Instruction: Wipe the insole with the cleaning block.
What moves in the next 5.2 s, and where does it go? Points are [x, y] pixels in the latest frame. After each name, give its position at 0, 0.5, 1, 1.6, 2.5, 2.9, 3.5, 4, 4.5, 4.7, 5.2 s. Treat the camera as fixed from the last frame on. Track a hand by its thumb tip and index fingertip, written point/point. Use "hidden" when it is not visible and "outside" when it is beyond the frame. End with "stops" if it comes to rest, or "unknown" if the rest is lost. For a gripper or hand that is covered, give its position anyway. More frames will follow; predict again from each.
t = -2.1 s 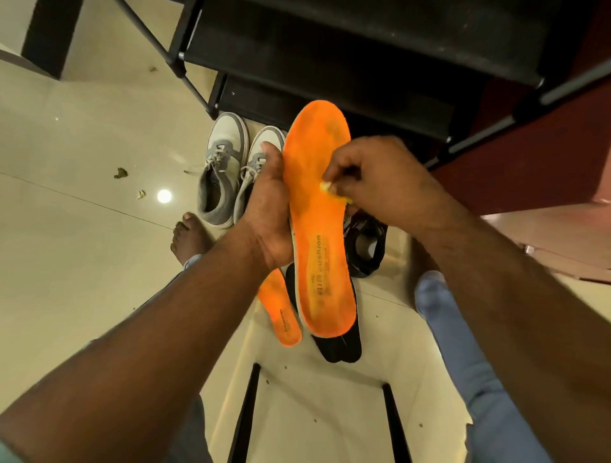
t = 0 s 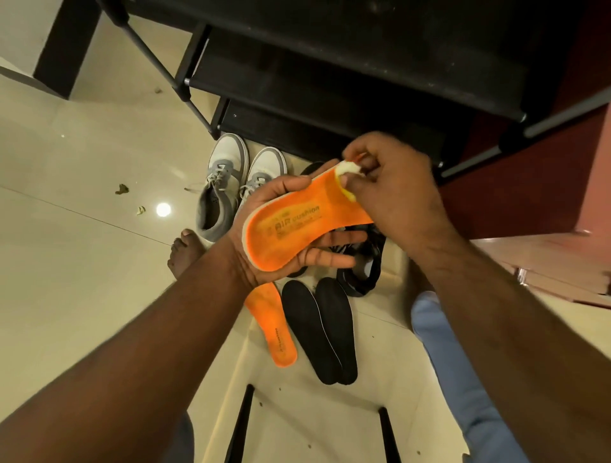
orange insole with beige underside: [329, 202] [329, 203] [328, 204] [325, 201] [329, 200] [323, 199] [324, 197] [301, 183] [305, 186] [312, 183] [314, 185]
small yellow and white cleaning block: [347, 178] [298, 199] [336, 182] [284, 208] [285, 213] [264, 228] [310, 197] [266, 239] [281, 226] [293, 213] [284, 241]
right hand: [341, 173]/[337, 148] [298, 203]/[291, 191] [341, 181]/[331, 169] [294, 222]/[287, 217] [295, 221]/[286, 217] [284, 230]/[270, 229] [324, 204]/[309, 198] [282, 245]/[269, 244] [294, 228]/[281, 227] [303, 214]/[290, 208] [279, 238]/[273, 228]

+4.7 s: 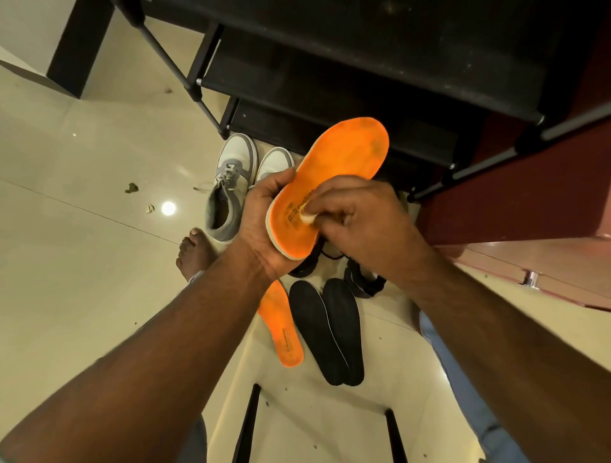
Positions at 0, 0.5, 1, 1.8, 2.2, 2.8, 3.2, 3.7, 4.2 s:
orange insole with beige underside: [327, 184] [330, 186] [344, 195] [334, 202] [337, 199] [346, 202] stops
small yellow and white cleaning block: [307, 214] [299, 241] [324, 211] [291, 232] [307, 242] [310, 226] [331, 248] [317, 213] [343, 232]
left hand: [298, 173]/[329, 182] [303, 173]/[330, 173] [296, 162]/[338, 165] [280, 159]/[327, 170] [277, 157]/[336, 169] [280, 161]/[342, 176] [282, 163]/[342, 175] [287, 169]/[345, 181] [299, 177]/[337, 179]
right hand: [317, 215]/[305, 209] [295, 238]/[289, 229] [319, 210]/[314, 201] [288, 225]/[279, 216] [300, 233]/[296, 229] [301, 219]/[295, 214] [313, 237]/[314, 235] [308, 206]/[305, 200] [333, 219]/[331, 216]

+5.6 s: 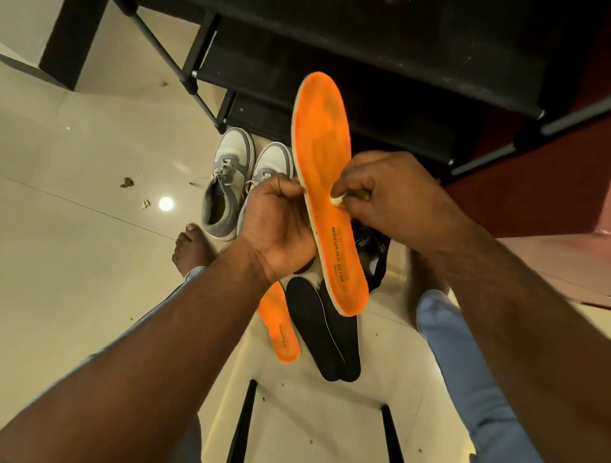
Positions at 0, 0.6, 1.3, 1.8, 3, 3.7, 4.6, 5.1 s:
orange insole with beige underside: [327, 194] [307, 184] [311, 203] [317, 214] [328, 228] [329, 238] [345, 245] [349, 259]
small yellow and white cleaning block: [340, 199] [329, 199] [325, 200] [310, 214] [295, 218] [291, 218] [323, 181] [294, 192]
left hand: [317, 185]/[335, 171] [247, 144]/[340, 155] [254, 142]/[334, 154] [258, 148]/[334, 160] [270, 160]/[340, 161] [258, 143]/[347, 164] [263, 148]/[327, 141] [309, 163]/[354, 168]
right hand: [336, 198]/[326, 189] [332, 198]/[321, 193] [331, 199]/[318, 196] [318, 209]/[303, 206] [304, 216]/[290, 216] [300, 214]/[286, 213] [331, 183]/[319, 175] [305, 189]/[292, 184]

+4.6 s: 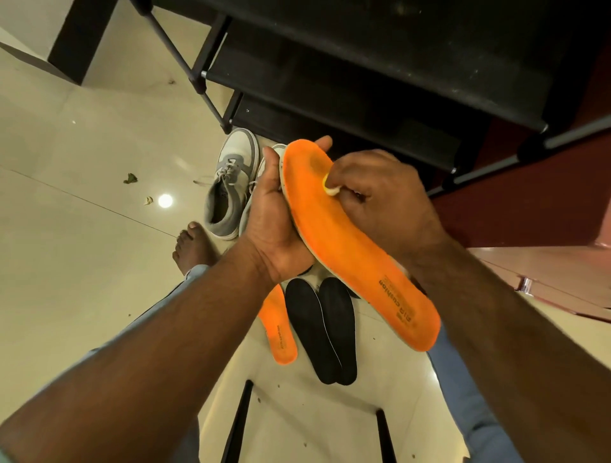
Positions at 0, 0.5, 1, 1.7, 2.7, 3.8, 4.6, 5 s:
orange insole with beige underside: [349, 248] [353, 262] [349, 273] [340, 263] [330, 278] [326, 281] [318, 283] [320, 268]
small yellow and white cleaning block: [330, 185] [303, 194] [342, 166] [346, 163] [343, 177] [310, 213] [327, 188] [316, 220]
left hand: [273, 150]/[335, 146] [318, 167]/[361, 174] [326, 180]/[371, 200] [334, 173]/[335, 176] [317, 161]/[352, 161] [307, 163]/[346, 166] [320, 163]/[360, 186] [298, 154]/[353, 177]
right hand: [338, 188]/[327, 179] [314, 192]/[301, 187] [356, 168]/[343, 160] [348, 164]/[343, 145] [351, 177]/[340, 170] [315, 205]/[301, 200] [325, 181]/[318, 164] [312, 213]/[304, 198]

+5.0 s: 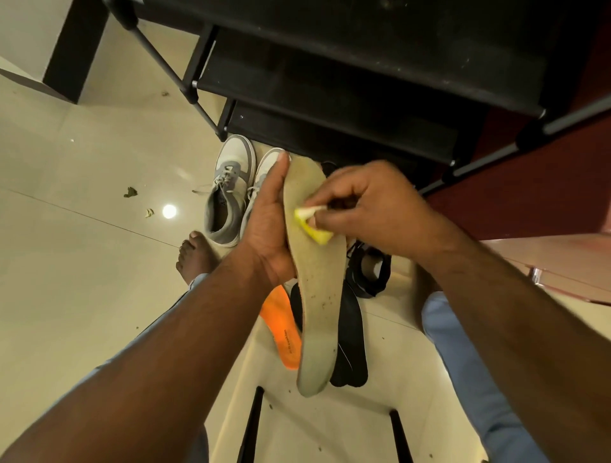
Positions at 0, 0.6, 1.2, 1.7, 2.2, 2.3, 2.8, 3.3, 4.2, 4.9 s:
orange insole with beige underside: [320, 272] [322, 280] [330, 281] [334, 292] [322, 264] [319, 259] [329, 282] [321, 283] [334, 267] [326, 276]
small yellow and white cleaning block: [312, 223] [321, 217] [308, 193] [334, 178] [311, 223] [309, 226] [330, 182] [303, 239] [300, 230] [334, 180]
left hand: [290, 157]/[347, 177] [287, 156]/[341, 170] [289, 155]/[349, 170] [311, 167]/[365, 184] [269, 155]/[310, 147] [264, 153]/[305, 147] [296, 170]/[352, 184] [282, 166]/[344, 186] [291, 165]/[355, 182] [305, 173]/[372, 196]
right hand: [307, 216]/[298, 201] [314, 209]/[304, 196] [317, 199]/[305, 191] [349, 174]/[332, 166] [312, 221]/[297, 213] [308, 217]/[295, 209] [328, 175]/[318, 162] [305, 234]/[291, 230] [303, 225]/[294, 220] [336, 177]/[330, 170]

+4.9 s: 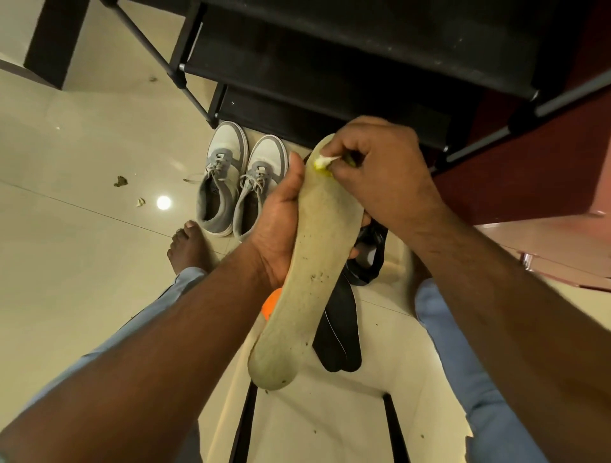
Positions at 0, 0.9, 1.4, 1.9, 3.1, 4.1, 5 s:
orange insole with beige underside: [316, 262] [298, 251] [303, 262] [303, 229] [302, 208] [296, 203] [290, 197]
small yellow and white cleaning block: [324, 164] [316, 220] [351, 165] [327, 201] [309, 176] [299, 193] [295, 196]
left hand: [294, 157]/[361, 179] [273, 157]/[335, 169] [290, 158]/[349, 187] [242, 154]/[308, 162] [248, 148]/[336, 154] [234, 144]/[318, 157] [223, 139]/[308, 148]
right hand: [325, 161]/[319, 153] [319, 218]/[310, 212] [352, 166]/[347, 157] [324, 199]/[319, 189] [320, 180]/[309, 179] [297, 193]/[295, 188] [295, 190]/[286, 181]

